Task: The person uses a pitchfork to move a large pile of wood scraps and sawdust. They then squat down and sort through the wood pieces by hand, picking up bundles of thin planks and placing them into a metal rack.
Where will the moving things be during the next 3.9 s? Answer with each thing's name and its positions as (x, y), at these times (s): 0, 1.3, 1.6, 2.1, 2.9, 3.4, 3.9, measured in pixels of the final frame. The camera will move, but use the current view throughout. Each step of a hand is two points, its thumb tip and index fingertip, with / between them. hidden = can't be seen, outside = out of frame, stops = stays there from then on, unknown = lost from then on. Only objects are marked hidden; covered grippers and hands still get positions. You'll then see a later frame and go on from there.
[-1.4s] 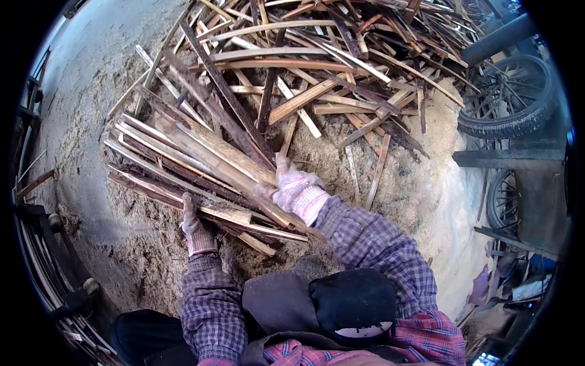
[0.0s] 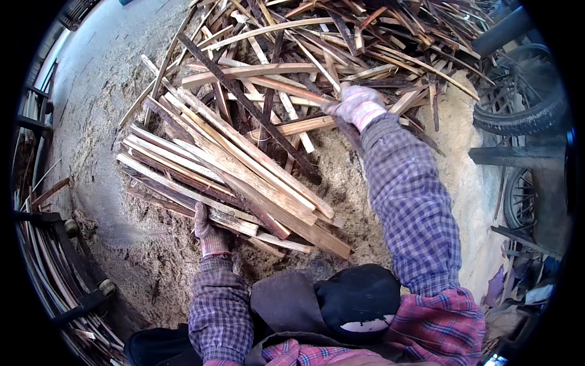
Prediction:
large bundle of wood strips: (215, 188) (230, 197) (229, 194) (225, 202) (231, 193) (230, 190) (229, 188)
pair of long pale wood strips: hidden (400, 154) (407, 164) (389, 148) (431, 193) (501, 172) (398, 99)
left hand: (197, 204)/(207, 192) (193, 213)/(198, 204) (193, 210)/(200, 201) (189, 215)/(194, 205) (191, 203)/(196, 193) (188, 203)/(196, 193) (188, 209)/(195, 197)
right hand: (327, 109)/(349, 93) (398, 95)/(415, 106) (409, 119)/(415, 127) (379, 123)/(410, 122) (408, 265)/(420, 253) (474, 192)/(481, 172) (389, 118)/(407, 116)

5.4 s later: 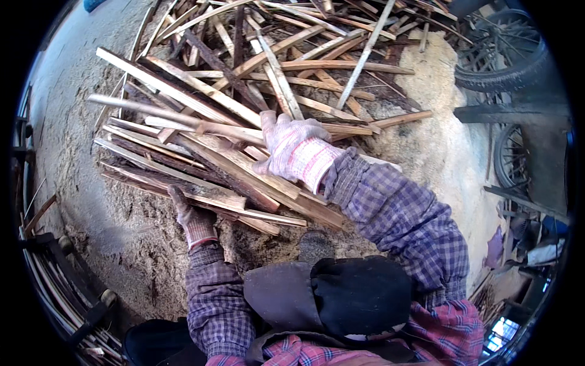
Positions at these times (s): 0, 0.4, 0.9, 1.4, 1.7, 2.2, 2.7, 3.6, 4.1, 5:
large bundle of wood strips: (201, 174) (217, 173) (220, 178) (221, 173) (216, 171) (209, 174) (214, 178) (221, 175) (219, 188) (217, 167)
pair of long pale wood strips: (219, 130) (261, 166) stops
handful of thin wood slats: (366, 55) (366, 55) (407, 77) (427, 136) (370, 48) (242, 31) (252, 23) (338, 45) (346, 58) (339, 81)
left hand: (167, 192)/(184, 176) (168, 191)/(181, 180) (163, 197)/(172, 188) (168, 193)/(177, 181) (170, 193)/(182, 179) (181, 199)/(189, 188) (178, 202)/(184, 192) (164, 206)/(175, 193) (147, 197)/(148, 200) (182, 195)/(188, 189)
right hand: (257, 168)/(278, 123) (350, 68)/(371, 75) (406, 110)/(407, 95) (450, 179)/(456, 171) (386, 93)/(395, 75) (294, 45)/(292, 24) (302, 50)/(299, 27) (379, 82)/(380, 68) (356, 87)/(369, 68) (368, 130)/(375, 117)

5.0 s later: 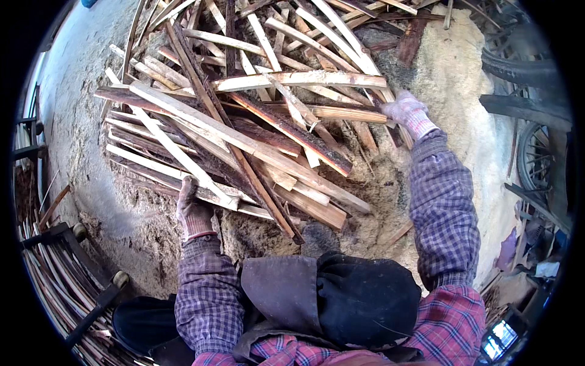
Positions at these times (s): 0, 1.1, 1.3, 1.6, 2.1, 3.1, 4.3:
large bundle of wood strips: (219, 151) (226, 143) (228, 139) (220, 145) (230, 138) (237, 130) (234, 124)
handful of thin wood slats: (352, 55) (264, 80) (268, 80) (268, 80) (268, 80) (268, 80) hidden
left hand: (183, 181)/(191, 174) (184, 179)/(190, 169) (183, 183)/(191, 172) (186, 184)/(192, 174) (186, 194)/(196, 180) (181, 179)/(188, 168) (198, 175)/(204, 165)
right hand: (385, 112)/(393, 97) (285, 128)/(309, 74) (328, 57)/(334, 49) (361, 51)/(369, 52) (354, 60)/(362, 59) (442, 184)/(455, 165) (288, 55)/(298, 36)

